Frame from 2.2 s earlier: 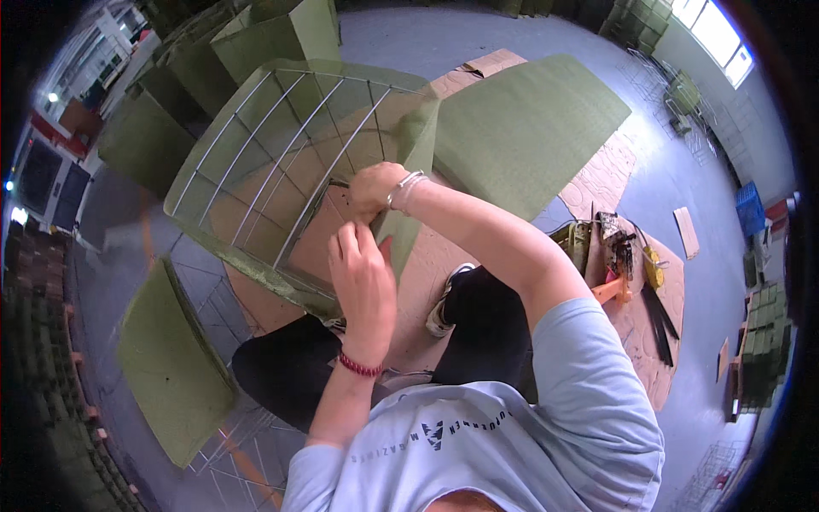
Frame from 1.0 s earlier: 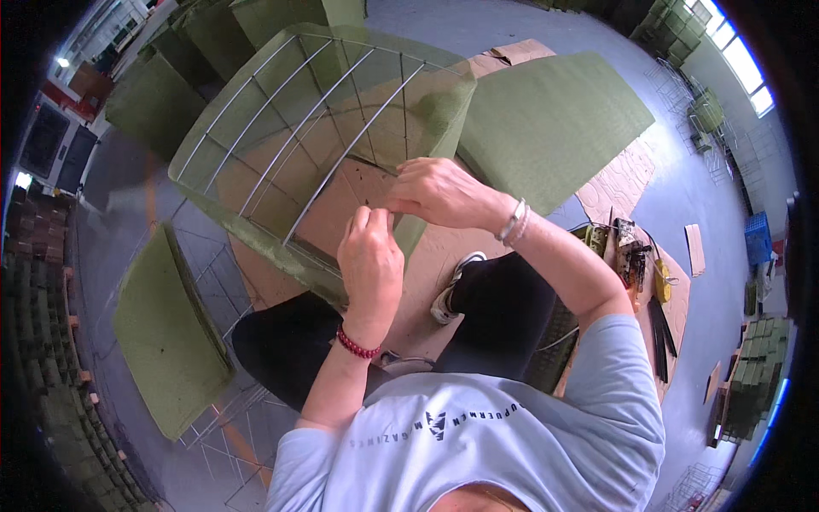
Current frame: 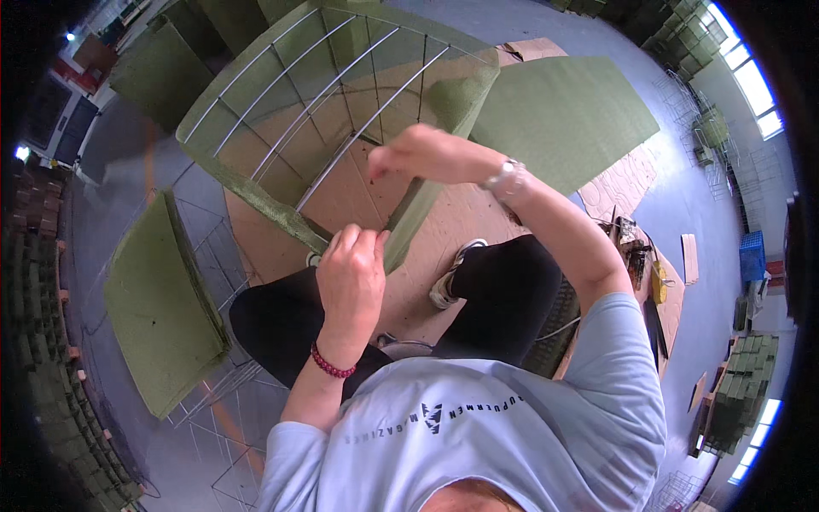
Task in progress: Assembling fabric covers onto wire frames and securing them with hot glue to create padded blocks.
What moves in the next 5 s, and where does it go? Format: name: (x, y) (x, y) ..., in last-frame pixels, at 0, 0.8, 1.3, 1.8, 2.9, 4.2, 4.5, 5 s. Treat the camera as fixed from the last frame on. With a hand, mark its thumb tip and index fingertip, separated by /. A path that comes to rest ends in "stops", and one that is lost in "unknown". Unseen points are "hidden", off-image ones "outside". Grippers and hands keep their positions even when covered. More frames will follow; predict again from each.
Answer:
left hand: (382, 242)/(373, 240) (361, 273)/(342, 254) (361, 288)/(349, 270) (382, 250)/(369, 242) (280, 196)/(319, 194) (368, 287)/(351, 271) (377, 290)/(355, 264) (374, 272)/(360, 268)
right hand: (382, 170)/(404, 179) (398, 227)/(391, 203) (374, 234)/(384, 227) (405, 182)/(420, 172) (348, 233)/(382, 225) (388, 256)/(390, 242) (407, 226)/(406, 214) (425, 189)/(419, 178)

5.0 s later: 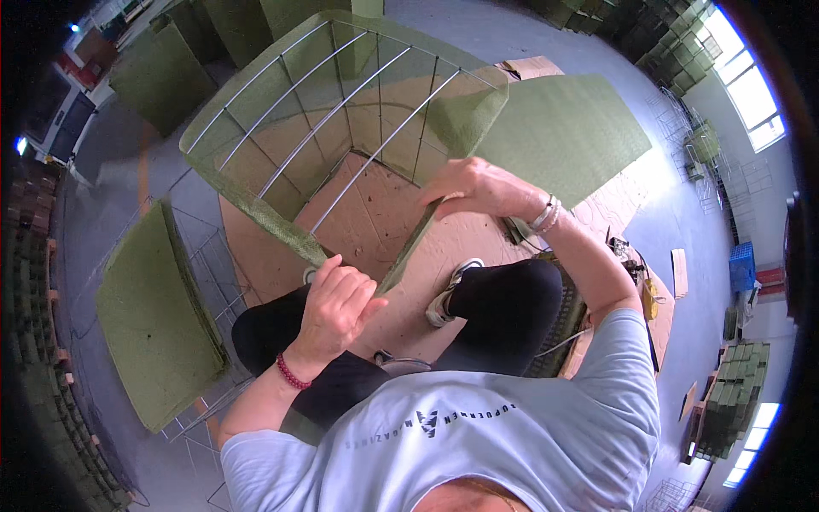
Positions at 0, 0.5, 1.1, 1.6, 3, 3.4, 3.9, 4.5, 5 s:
wire frame with green mesh cover: (348, 147) (341, 150) (329, 157) (326, 154) (346, 143) (349, 140) (342, 137) (320, 143) (342, 140)
left hand: (385, 297)/(371, 292) (369, 302)/(362, 271) (346, 295)/(341, 275) (300, 262)/(296, 247) (387, 306)/(367, 287) (402, 285)/(377, 290) (387, 259)/(362, 267) (354, 277)/(328, 291) (349, 269)/(331, 267)
right hand: (436, 216)/(430, 205) (449, 211)/(438, 200) (377, 310)/(384, 289) (379, 311)/(387, 294) (376, 245)/(400, 236) (433, 167)/(450, 160) (414, 150)/(438, 157) (364, 191)/(371, 183) (371, 211)/(377, 196)

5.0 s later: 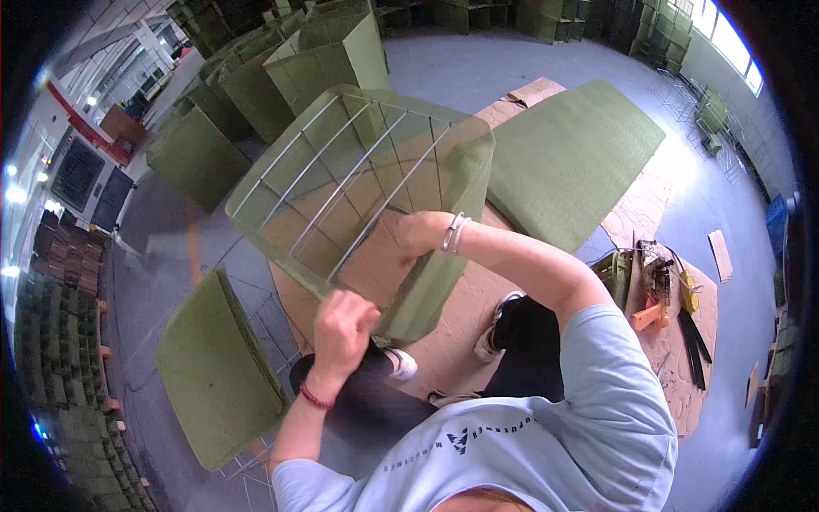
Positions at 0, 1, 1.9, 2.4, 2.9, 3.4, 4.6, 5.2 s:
wire frame with green mesh cover: (365, 205) (366, 219) (364, 218) (350, 240) (356, 241) (344, 245) (341, 227) (346, 222)
left hand: (383, 311)/(368, 312) (401, 317)/(374, 302) (391, 327)/(365, 322) (281, 299)/(312, 280) (393, 312)/(370, 316) (271, 300)/(287, 284) (339, 285)/(329, 258) (354, 321)/(345, 312)
right hand: (402, 262)/(406, 248) (412, 264)/(419, 242) (427, 217)/(448, 213) (391, 257)/(401, 243) (378, 349)/(398, 316) (374, 325)/(391, 325) (368, 323)/(392, 324) (375, 344)/(381, 331)

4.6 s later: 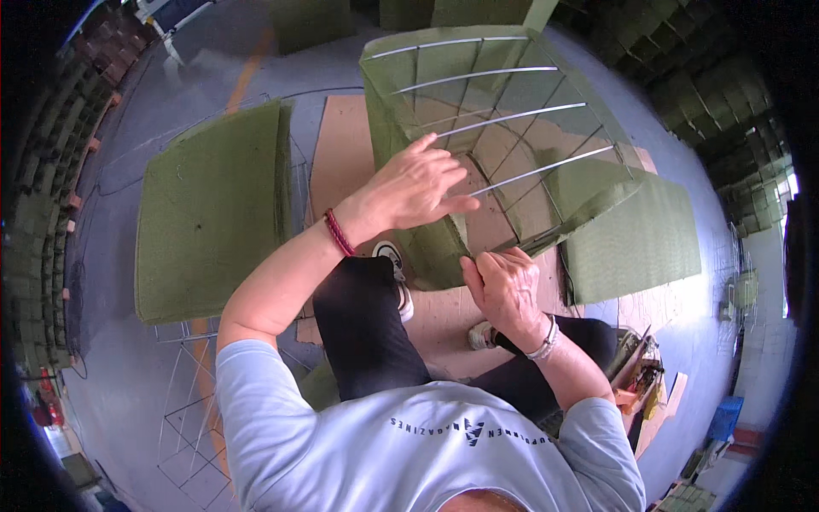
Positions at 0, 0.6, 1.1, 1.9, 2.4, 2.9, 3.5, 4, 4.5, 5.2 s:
wire frame with green mesh cover: (493, 154) (506, 154) (510, 147) (520, 137) (531, 151) (558, 163) (552, 172) (529, 172) (524, 183) (519, 196)
orange hot glue gun: (636, 390) (636, 390) (636, 390) (636, 390) (636, 390) (650, 396) (631, 411) (663, 413) (594, 315) (548, 321)
left hand: (476, 208)/(457, 172) (464, 254)/(450, 237) (471, 102)/(450, 71) (499, 51)/(470, 46) (570, 109)/(551, 92) (594, 130)/(568, 109) (608, 142)/(584, 122) (589, 132)/(569, 117) (593, 139)/(567, 123) (599, 159)/(572, 140)
right hand: (463, 262)/(485, 278) (462, 288)/(478, 280) (586, 194)/(589, 182) (562, 219)/(567, 226) (484, 264)/(489, 261) (639, 377)/(636, 376) (621, 406)/(620, 402) (660, 414)/(664, 400) (577, 329)/(579, 311) (549, 326)/(529, 321)

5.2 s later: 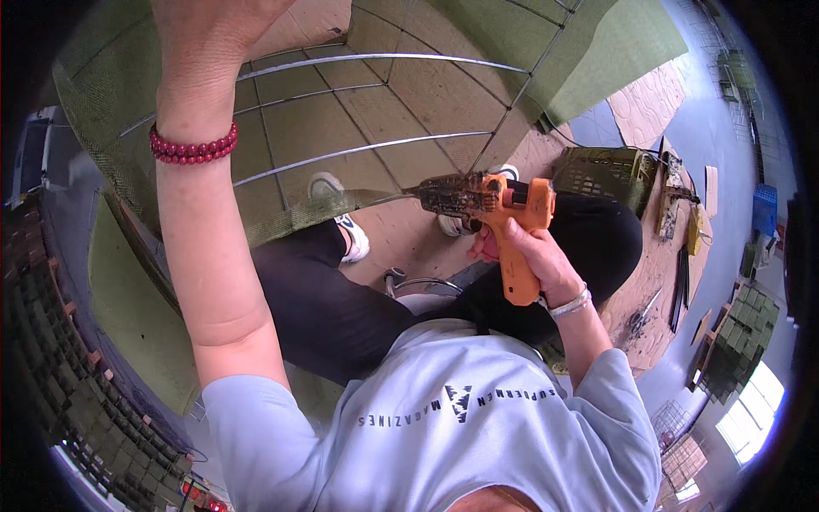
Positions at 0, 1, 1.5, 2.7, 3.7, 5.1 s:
wire frame with green mesh cover: (314, 90) (349, 90) (347, 88) (342, 90) stops
orange hot glue gun: (502, 215) (454, 256) (450, 261) (487, 251) (498, 248) (517, 234)
right hand: (506, 222)/(480, 215) (439, 294)/(442, 266) (435, 298)/(438, 269) (467, 275)/(469, 259) (477, 267)/(478, 252) (496, 247)/(499, 244)

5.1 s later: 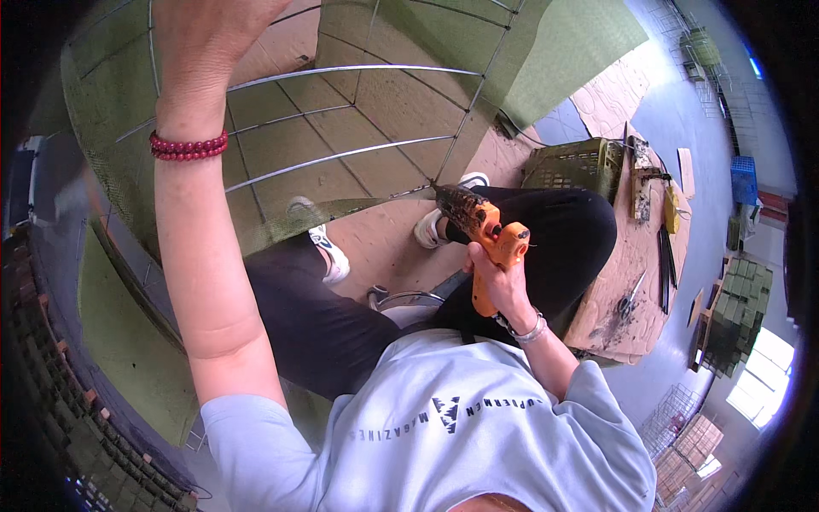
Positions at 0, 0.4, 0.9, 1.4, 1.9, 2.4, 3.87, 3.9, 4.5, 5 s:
wire frame with green mesh cover: (301, 102) (294, 103) (289, 103) (288, 100) (290, 96) (288, 92) (303, 76) (304, 76) (309, 70) (312, 63)
orange hot glue gun: (488, 233) (502, 218) (522, 195) (515, 201) (532, 181) (543, 167) (573, 124) (575, 121) (586, 110) (591, 100)
right hand: (469, 248)/(472, 246) (487, 234)/(486, 229) (500, 212)/(503, 207) (495, 222)/(499, 218) (510, 201)/(516, 195) (519, 193)/(521, 182) (547, 145)/(552, 140) (548, 142)/(554, 137) (560, 129)/(563, 126) (566, 117)/(569, 115)

